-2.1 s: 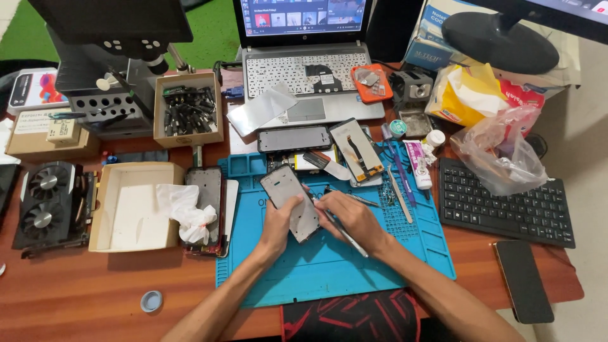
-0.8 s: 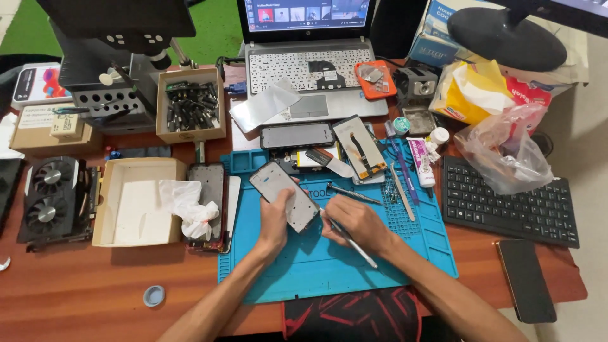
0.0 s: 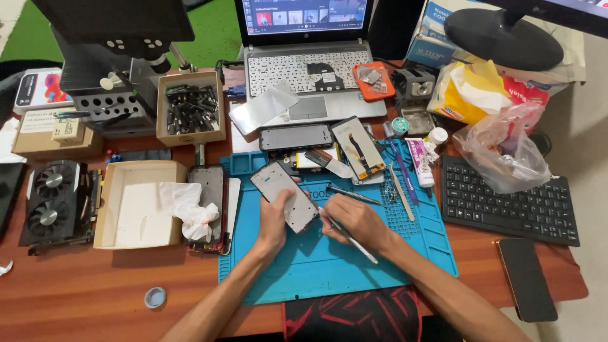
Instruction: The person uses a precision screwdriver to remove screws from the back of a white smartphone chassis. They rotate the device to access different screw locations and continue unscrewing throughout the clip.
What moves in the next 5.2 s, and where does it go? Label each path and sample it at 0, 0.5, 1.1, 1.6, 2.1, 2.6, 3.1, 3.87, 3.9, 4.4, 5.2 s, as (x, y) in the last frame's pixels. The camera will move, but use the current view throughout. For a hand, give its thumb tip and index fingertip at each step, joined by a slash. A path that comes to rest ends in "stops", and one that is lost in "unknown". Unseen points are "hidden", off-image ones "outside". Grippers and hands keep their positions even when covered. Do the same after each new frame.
white smartphone chassis: (285, 197) (291, 199) (307, 211) (310, 215) (305, 216) (302, 215) (305, 217) stops
silver precision screwdriver: (350, 237) (348, 233) (348, 227) (349, 224) (354, 215) (356, 219) (354, 214) (357, 211) (357, 211) (360, 206) (373, 196)
left hand: (297, 185)/(294, 181) (301, 191)/(305, 179) (322, 205)/(318, 192) (323, 209)/(319, 196) (317, 214)/(319, 199) (312, 215)/(325, 201) (322, 215)/(321, 202) (318, 217)/(330, 204) (317, 217)/(330, 204) (323, 222)/(326, 206) (316, 220)/(327, 212)
right hand: (317, 221)/(327, 223) (320, 211)/(321, 212) (321, 203)/(322, 202) (321, 200)/(323, 196) (326, 197)/(326, 193) (329, 198)/(330, 198) (330, 195)/(332, 193) (330, 194)/(332, 192) (330, 193)/(332, 192) (330, 194)/(331, 192) (342, 188)/(341, 185)

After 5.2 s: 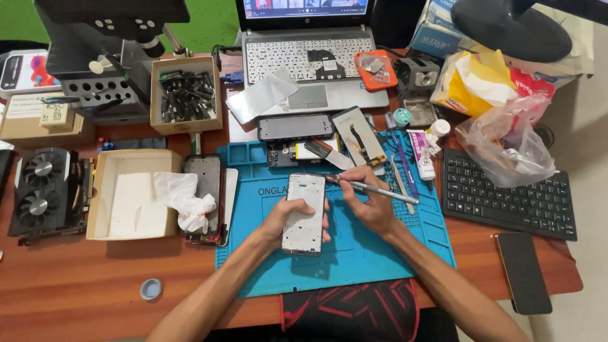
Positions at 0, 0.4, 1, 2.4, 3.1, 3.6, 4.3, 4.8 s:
silver precision screwdriver: (375, 190) (369, 197) (379, 185) (372, 198) (359, 202) (354, 206) stops
left hand: (316, 213)/(327, 205) (321, 213)/(326, 202) (312, 218)/(330, 213) (319, 221)/(328, 209) (335, 226)/(334, 213) (337, 223)/(335, 211) (333, 225)/(332, 209) (338, 219)/(331, 184)
right hand: (343, 182)/(342, 178) (335, 184)/(334, 181) (344, 179)/(340, 177) (346, 175)/(337, 173) (329, 185)/(330, 185) (329, 182)/(334, 185) stops

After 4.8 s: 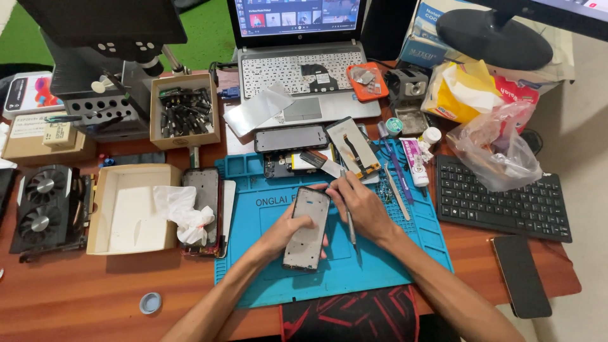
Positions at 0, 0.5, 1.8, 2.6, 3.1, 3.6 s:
white smartphone chassis: (307, 228) (306, 230) (304, 223) (299, 223) (298, 225) (306, 242)
silver precision screwdriver: (349, 215) (348, 215) (353, 213) (356, 212) (354, 213) (364, 210)
left hand: (332, 226)/(326, 192) (329, 229)/(323, 204) (328, 215)/(321, 191) (320, 204)/(315, 192) (308, 205)/(315, 198) (318, 233)/(337, 212)

